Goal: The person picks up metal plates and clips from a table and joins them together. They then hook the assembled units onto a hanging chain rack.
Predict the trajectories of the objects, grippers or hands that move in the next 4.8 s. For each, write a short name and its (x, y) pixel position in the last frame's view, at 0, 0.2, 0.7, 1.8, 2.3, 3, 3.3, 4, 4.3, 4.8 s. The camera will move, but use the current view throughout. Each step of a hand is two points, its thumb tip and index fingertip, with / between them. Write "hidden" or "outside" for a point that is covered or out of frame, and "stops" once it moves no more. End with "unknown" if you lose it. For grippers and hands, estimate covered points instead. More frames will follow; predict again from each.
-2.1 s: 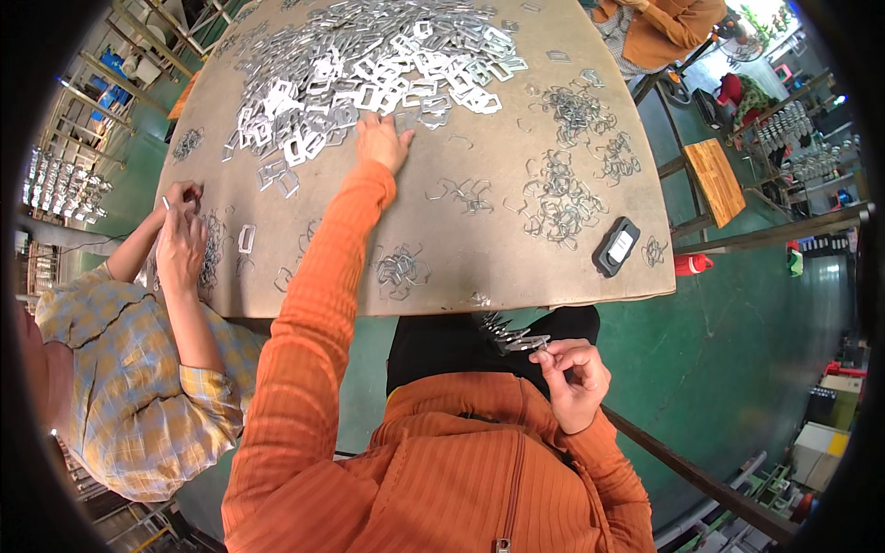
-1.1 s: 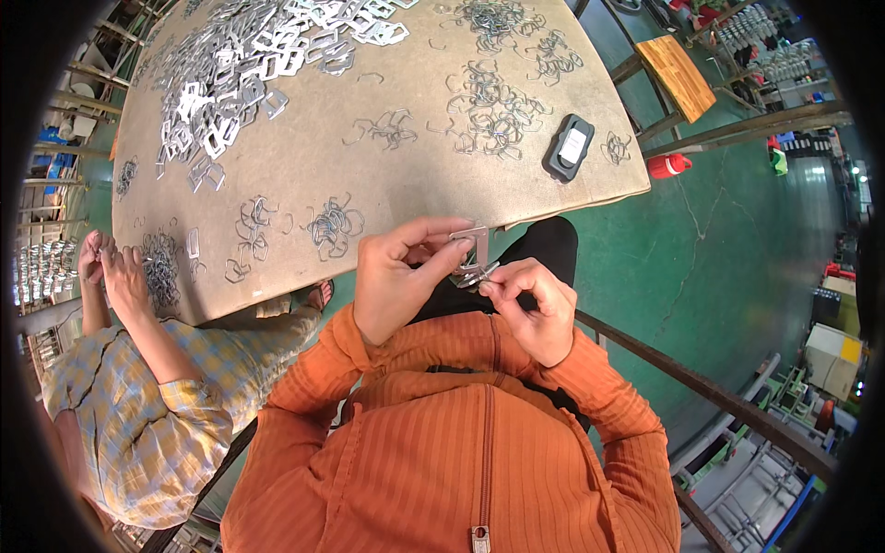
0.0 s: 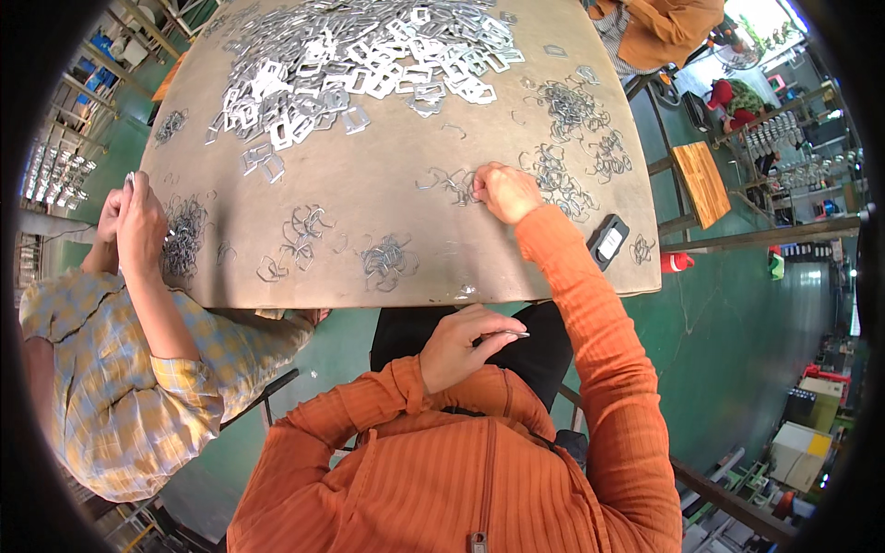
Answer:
chain of metal plates: (509, 335) (510, 333) (514, 330) (512, 330) (511, 327) (519, 337) (520, 333) (517, 334) (519, 334) (541, 329)
metal plate: hidden hidden hidden (416, 82) (416, 112) (521, 316) (528, 327) (520, 334) (522, 333) (543, 328)
wire clip: hidden hidden hidden hidden hidden hidden hidden hidden (479, 186) (568, 304)
left hand: (508, 337)/(519, 328) (506, 336)/(518, 326) (502, 336)/(507, 325) (432, 99)/(429, 84) (414, 104)/(416, 104) (505, 322)/(516, 308) (514, 336)/(527, 321) (504, 339)/(518, 328) (507, 339)/(518, 326) (525, 333)/(535, 322)
right hand: (487, 191)/(484, 189) (503, 186)/(498, 181) (542, 319)/(540, 320) (535, 351)/(537, 351) (526, 349)/(530, 346) (527, 351)/(532, 348) (524, 350)/(530, 344) (461, 193)/(466, 190) (483, 193)/(484, 189) (582, 299)/(592, 282)

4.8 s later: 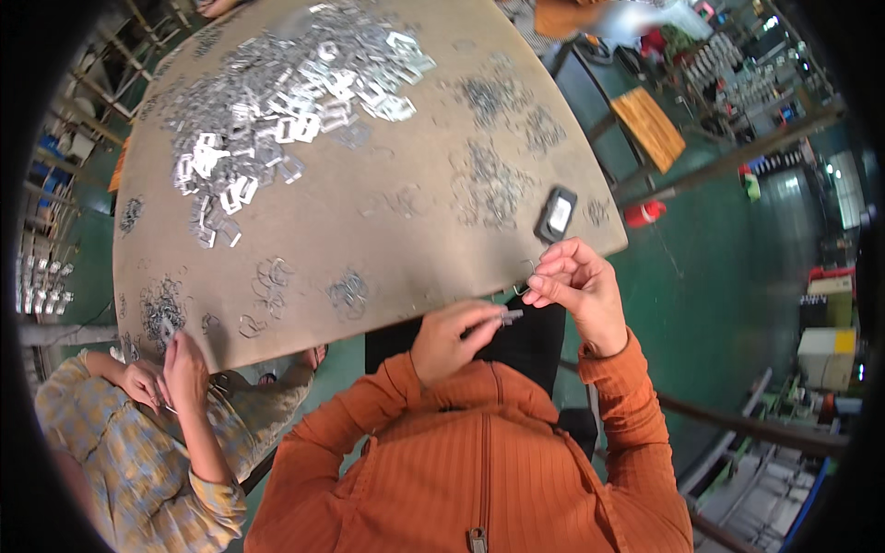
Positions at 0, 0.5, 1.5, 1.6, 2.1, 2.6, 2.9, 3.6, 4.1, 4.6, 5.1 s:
chain of metal plates: (507, 317) (518, 323) (546, 324) (548, 323) (569, 327) (579, 324) (597, 313) (666, 315) (685, 349) (687, 406) (708, 500)
wire clip: (523, 286) (533, 306) hidden hidden hidden hidden hidden hidden hidden hidden hidden
left hand: (493, 324)/(500, 311) (506, 333)/(509, 321) (516, 310)/(529, 298) (516, 304)/(530, 293) (526, 289)/(541, 284) (515, 289)/(529, 284) (512, 287)/(525, 283) (513, 279)/(524, 273) (538, 294)/(548, 289) (555, 312)/(567, 310) (571, 298)/(580, 303)
right hand: (535, 279)/(542, 259) (537, 314)/(550, 310) (580, 330)/(585, 316) (584, 330)/(590, 317) (627, 340)/(632, 330) (652, 334)/(655, 325) (692, 325)/(694, 313) (770, 331)/(777, 319) (786, 365)/(794, 353) (778, 443)/(788, 432) (763, 517)/(773, 513)

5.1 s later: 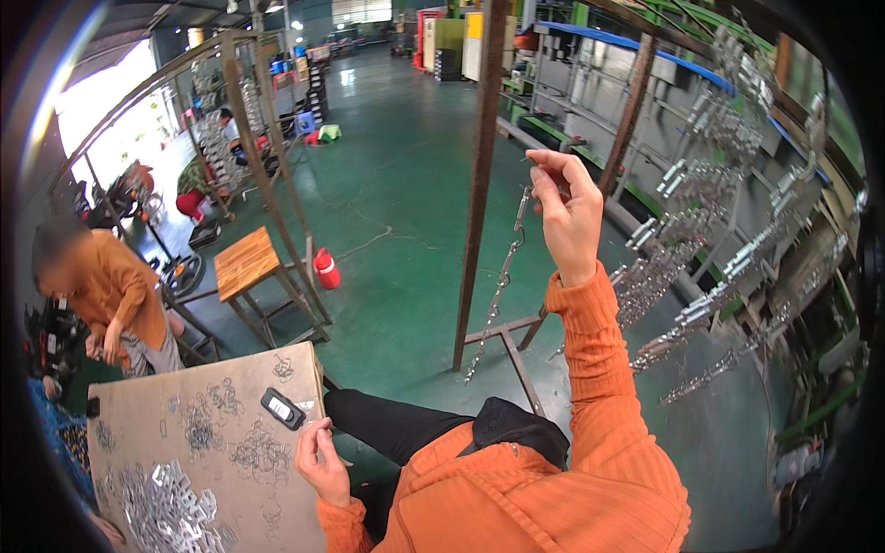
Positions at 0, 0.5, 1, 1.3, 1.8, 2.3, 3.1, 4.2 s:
chain of metal plates: (503, 276) (549, 267) (564, 289) (592, 319) (710, 393) (740, 416) (780, 320) (731, 352)
left hand: (317, 432)/(323, 422) (327, 411)/(324, 401) (355, 419)/(349, 403) (351, 427)/(346, 416) (351, 427)/(348, 416) (359, 426)/(352, 418) (345, 426)/(339, 417) (352, 425)/(350, 416)
right hand: (537, 173)/(532, 159) (593, 176)/(589, 161) (652, 159)/(644, 141) (705, 173)/(699, 155) (849, 247)/(850, 219) unknown

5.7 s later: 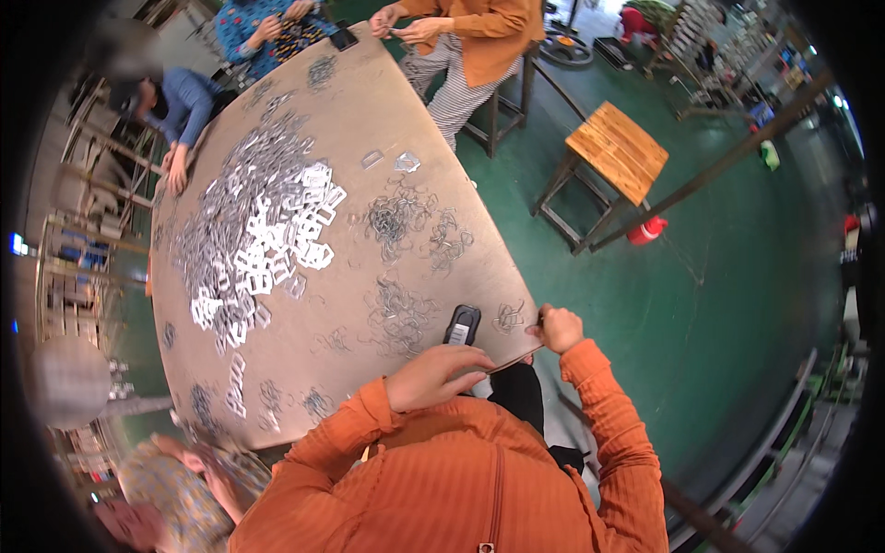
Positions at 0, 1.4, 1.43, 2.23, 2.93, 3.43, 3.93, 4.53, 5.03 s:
wooden stool: hidden (418, 470) (415, 472) (364, 457) (364, 457) (364, 457) (364, 457) hidden hidden
metal plate: hidden hidden hidden (301, 284) (301, 284) (301, 284) (301, 284) (317, 304) (347, 385)
wire clip: hidden hidden hidden hidden hidden hidden (358, 304) (388, 339) (351, 369)
left hand: (481, 375)/(488, 363) (454, 473)/(459, 477) (446, 469)/(453, 474) (327, 356)/(333, 354) (318, 347)/(311, 329) (327, 357)/(318, 328) (322, 351)/(320, 326) (321, 302)/(318, 294) (344, 382)/(349, 373)
right hand: (526, 331)/(544, 319) (530, 320)/(561, 326) (530, 320)/(560, 328) (561, 320)/(582, 334) (376, 329)/(374, 322) (361, 300)/(360, 294) (366, 309)/(365, 307) (387, 335)/(390, 332) (357, 375)/(358, 371)

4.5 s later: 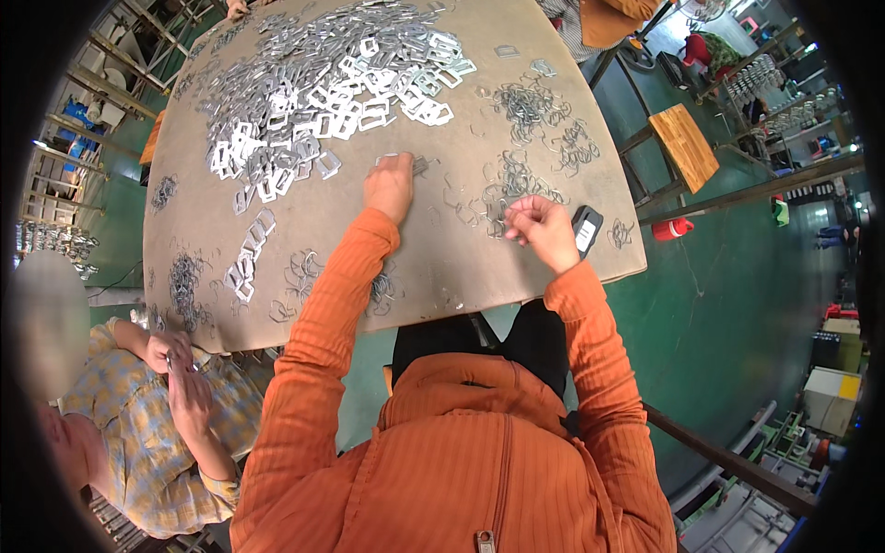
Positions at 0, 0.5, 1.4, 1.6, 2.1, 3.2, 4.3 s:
metal plate: (412, 166) (489, 249) (517, 226) (511, 224) (472, 218) (365, 180) (388, 207)
metal plate: (383, 146) (383, 146) (383, 146) (394, 164) (446, 173) (346, 161) (367, 191)
wire clip: hidden hidden hidden hidden hidden (470, 220) (486, 185)
left hand: (411, 168)/(408, 159) (469, 251)/(472, 243) (423, 186)/(427, 170) (389, 165)/(393, 149) (436, 167)/(431, 164) (339, 162)/(333, 153) (358, 194)/(352, 185)
right hand: (510, 215)/(509, 214) (506, 237)/(503, 236) (529, 215)/(533, 215) (523, 215)/(527, 215) (480, 208)/(486, 206) (473, 212)/(476, 208) (488, 196)/(489, 194)

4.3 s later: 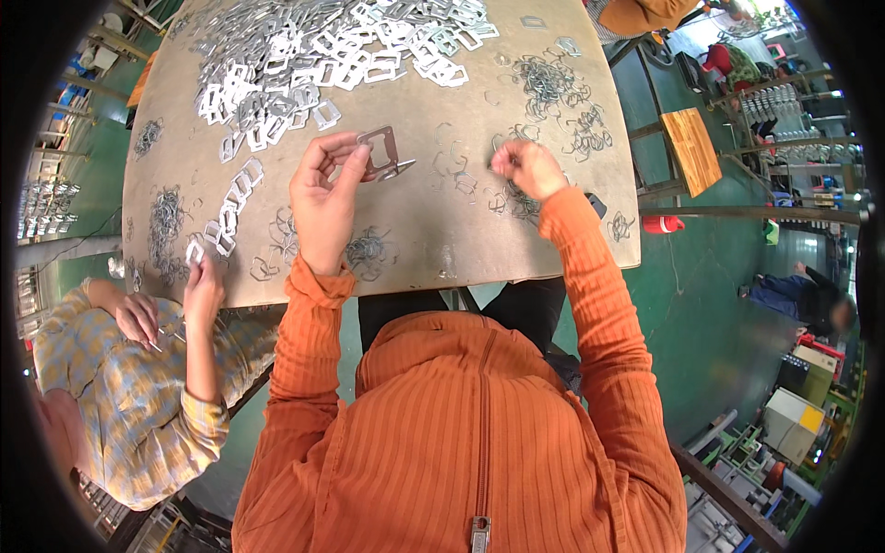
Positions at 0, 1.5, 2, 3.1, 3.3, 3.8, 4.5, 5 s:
metal plate: (397, 170) (558, 173) (557, 157) (446, 104) (425, 103) (472, 134) (527, 143) (579, 155)
metal plate: (378, 151) (581, 158) (578, 145) (455, 79) (437, 83) (484, 117) (552, 123) (617, 134)
metal plate: hidden (455, 69) (489, 82) (430, 47) (416, 59) (472, 97) (539, 110) (615, 128)
wire clip: hidden hidden hidden hidden (491, 139) (519, 108) (557, 100) hidden
left hand: (363, 151)/(357, 140) (475, 109)/(476, 97) (476, 82)/(475, 74) (411, 54)/(414, 35) (398, 64)/(401, 47) (452, 108)/(451, 95) (511, 125)/(512, 104) (450, 84)/(436, 66)
right hand: (495, 167)/(495, 164) (590, 166)/(593, 151) (575, 157)/(578, 145) (490, 140)/(503, 145) (493, 137)/(503, 139) (532, 99)/(541, 87) (565, 104)/(581, 85) (609, 148)/(626, 119)

